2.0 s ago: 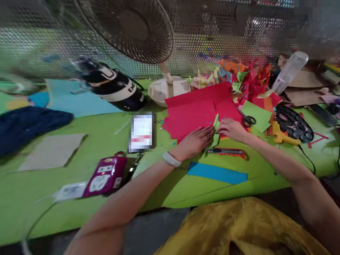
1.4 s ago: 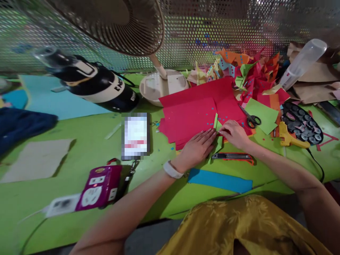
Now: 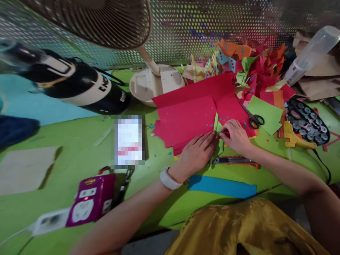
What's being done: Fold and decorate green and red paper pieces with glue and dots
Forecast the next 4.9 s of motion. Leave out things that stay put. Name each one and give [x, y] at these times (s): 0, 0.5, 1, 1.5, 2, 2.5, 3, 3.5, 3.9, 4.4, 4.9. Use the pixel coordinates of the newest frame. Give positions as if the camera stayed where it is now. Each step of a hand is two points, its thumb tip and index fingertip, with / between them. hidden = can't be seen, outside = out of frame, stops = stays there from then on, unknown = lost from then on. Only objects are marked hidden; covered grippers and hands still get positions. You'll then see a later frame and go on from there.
left hand: [213, 148]/[219, 138] [213, 149]/[219, 138] [213, 149]/[219, 139] [213, 148]/[218, 138] [214, 148]/[218, 139] [213, 149]/[218, 138] [213, 148]/[218, 138] [213, 149]/[218, 138] [212, 136]/[207, 138] [219, 136]/[211, 138] [213, 137]/[210, 133]

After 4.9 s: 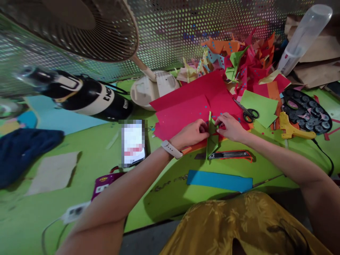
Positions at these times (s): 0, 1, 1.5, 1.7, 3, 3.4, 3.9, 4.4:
folded green paper piece: [212, 134] [209, 127] stops
left hand: [209, 135]/[206, 130] [206, 136]/[209, 130] [210, 145]/[212, 139] [211, 146]/[213, 139] [210, 143]/[213, 133] stops
right hand: [218, 130]/[215, 126] [217, 134]/[217, 132] [216, 133]/[216, 135] [216, 133]/[216, 135] [219, 140]/[217, 138] [222, 135]/[216, 135] [218, 134]/[218, 131] [218, 133]/[218, 132]

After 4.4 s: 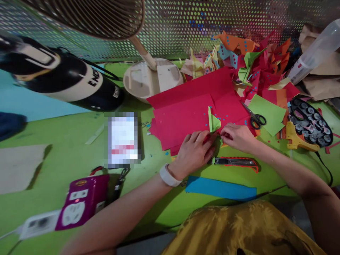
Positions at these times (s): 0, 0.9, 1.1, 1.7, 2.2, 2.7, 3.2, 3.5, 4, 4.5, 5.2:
folded green paper piece: [215, 129] [215, 129] [214, 129] [215, 129] [215, 129] [215, 129] [215, 134] [214, 132] [215, 132] [214, 132] [221, 120]
left hand: [213, 147]/[216, 136] [214, 147]/[216, 136] [214, 146]/[217, 135] [211, 148]/[219, 137] [213, 147]/[219, 138] [213, 147]/[218, 137] [212, 139]/[209, 136] [221, 133]/[205, 141] [219, 134]/[206, 140] [218, 135]/[207, 139] [221, 124]/[212, 133]
right hand: [222, 136]/[221, 135] [225, 140]/[218, 134] [223, 144]/[220, 139] [225, 151]/[220, 139] [228, 148]/[221, 140] [227, 147]/[219, 135] [226, 146]/[218, 136] [224, 145]/[217, 136] [224, 145]/[218, 138] [223, 142]/[219, 138] [223, 121]/[227, 129]

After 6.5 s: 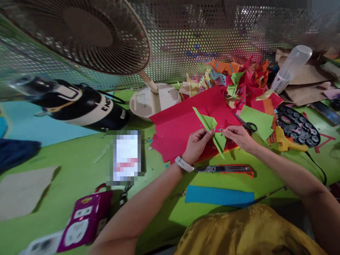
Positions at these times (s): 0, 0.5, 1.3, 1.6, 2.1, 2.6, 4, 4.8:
left hand: [215, 131]/[212, 139] [214, 131]/[210, 138] [215, 130]/[213, 137] [212, 128]/[210, 136] [214, 130]/[214, 137] [220, 138]/[220, 136] [219, 137]/[218, 139] [220, 136]/[218, 139]
right hand: [220, 131]/[227, 139] [225, 142]/[213, 133] [217, 150]/[214, 148] [217, 142]/[217, 144] [218, 139]/[221, 142] [220, 139]/[223, 143] stops

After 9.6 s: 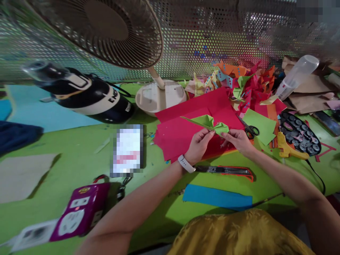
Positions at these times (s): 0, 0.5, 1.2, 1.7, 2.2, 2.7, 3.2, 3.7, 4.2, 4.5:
folded green paper piece: [213, 126] [213, 125] [212, 127] [213, 127] [223, 122] [222, 138] [222, 142] [221, 142] [225, 133] [222, 133]
left hand: [216, 132]/[217, 135] [215, 131]/[218, 133] [222, 135]/[219, 141] [220, 135]/[218, 143] [220, 133]/[218, 138] [219, 138]/[221, 139] [220, 139]/[219, 141] [219, 136]/[216, 141] [213, 133]/[212, 138] [218, 131]/[215, 136]
right hand: [220, 134]/[221, 139] [222, 132]/[226, 139] [222, 134]/[224, 142] [224, 134]/[230, 142] [222, 138]/[225, 145] [228, 137]/[222, 136] [226, 139]/[224, 142] [222, 138]/[224, 141] [226, 132]/[229, 134] [224, 134]/[225, 133]

